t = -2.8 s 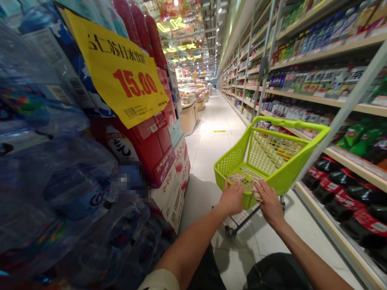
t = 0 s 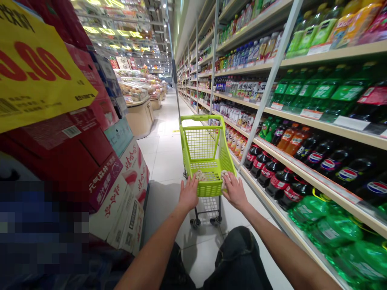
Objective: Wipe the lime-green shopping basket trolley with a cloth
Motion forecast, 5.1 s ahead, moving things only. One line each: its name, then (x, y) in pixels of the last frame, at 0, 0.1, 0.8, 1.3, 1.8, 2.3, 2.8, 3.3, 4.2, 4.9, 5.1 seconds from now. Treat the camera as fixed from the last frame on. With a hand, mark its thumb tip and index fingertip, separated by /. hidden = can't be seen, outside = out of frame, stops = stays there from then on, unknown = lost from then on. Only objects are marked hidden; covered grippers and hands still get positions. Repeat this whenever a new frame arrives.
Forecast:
small whitish patterned cloth: (225, 180) (227, 177) (230, 178) (213, 178) (210, 199) (225, 193) (234, 181) (228, 196) (204, 196) (215, 179) (238, 177)
right hand: (228, 187)/(224, 176) (230, 186)/(224, 176) (229, 184)/(223, 178) (218, 188)/(212, 180) (212, 205)/(206, 198) (226, 199)/(222, 189) (236, 193)/(233, 182) (233, 198)/(229, 187) (205, 200)/(199, 192) (217, 187)/(212, 179) (236, 181)/(232, 172)

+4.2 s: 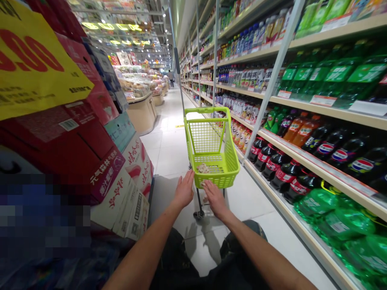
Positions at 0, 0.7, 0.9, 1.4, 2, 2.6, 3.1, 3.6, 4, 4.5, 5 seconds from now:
lime-green shopping basket trolley: (212, 151) (209, 151) (209, 151) (209, 151) (207, 152) (197, 155) (193, 157) (195, 158) (195, 158) (193, 158) (191, 156)
small whitish patterned cloth: (205, 188) (216, 172) (239, 169) (234, 169) (241, 168) (231, 164) (210, 158) (191, 157) (164, 151) (186, 155) (217, 162)
left hand: (189, 190)/(193, 172) (194, 187)/(200, 172) (194, 187)/(200, 171) (194, 181)/(200, 170) (212, 183)/(219, 168) (188, 171)/(194, 155) (183, 168)/(187, 154) (173, 168)/(178, 155) (148, 162)/(148, 146) (166, 166)/(169, 150) (182, 168)/(187, 156)
right hand: (206, 192)/(200, 184) (218, 179)/(212, 172) (237, 173)/(234, 165) (232, 177)/(226, 167) (241, 173)/(238, 165) (226, 173)/(223, 163) (211, 167)/(205, 157) (192, 166)/(186, 157) (164, 159)/(159, 149) (187, 165)/(182, 156) (226, 166)/(221, 159)

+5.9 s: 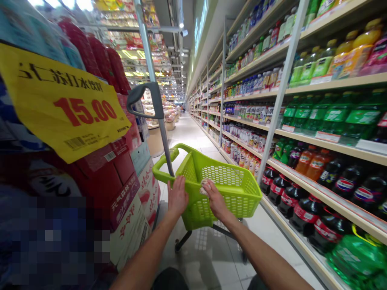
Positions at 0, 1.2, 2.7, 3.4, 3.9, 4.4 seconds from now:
small whitish patterned cloth: (205, 187) (180, 201) (227, 202) (232, 211) (259, 198) (249, 207)
left hand: (183, 191)/(183, 177) (161, 190)/(166, 174) (201, 200)/(206, 187) (235, 213)/(235, 213) (209, 202)/(212, 188) (207, 204)/(210, 191)
right hand: (208, 192)/(201, 183) (181, 209)/(173, 203) (229, 208)/(223, 201) (231, 223)/(231, 205) (260, 211)/(254, 198) (252, 215)/(243, 203)

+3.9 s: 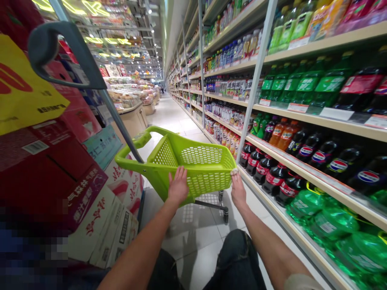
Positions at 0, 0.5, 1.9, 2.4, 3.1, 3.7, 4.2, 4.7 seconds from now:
small whitish patterned cloth: (234, 173) (225, 183) (190, 174) (176, 172) (148, 171) (155, 165) (185, 167) (211, 168)
left hand: (185, 184)/(188, 170) (183, 187)/(186, 173) (168, 200)/(173, 185) (158, 202)/(161, 184) (141, 208)/(142, 187) (146, 186)/(146, 168) (159, 182)/(161, 167) (163, 183)/(164, 166)
right hand: (235, 185)/(230, 174) (228, 189)/(219, 181) (197, 186)/(189, 179) (183, 185)/(175, 179) (156, 184)/(147, 177) (162, 172)/(155, 164) (190, 175)/(184, 169) (218, 176)/(212, 169)

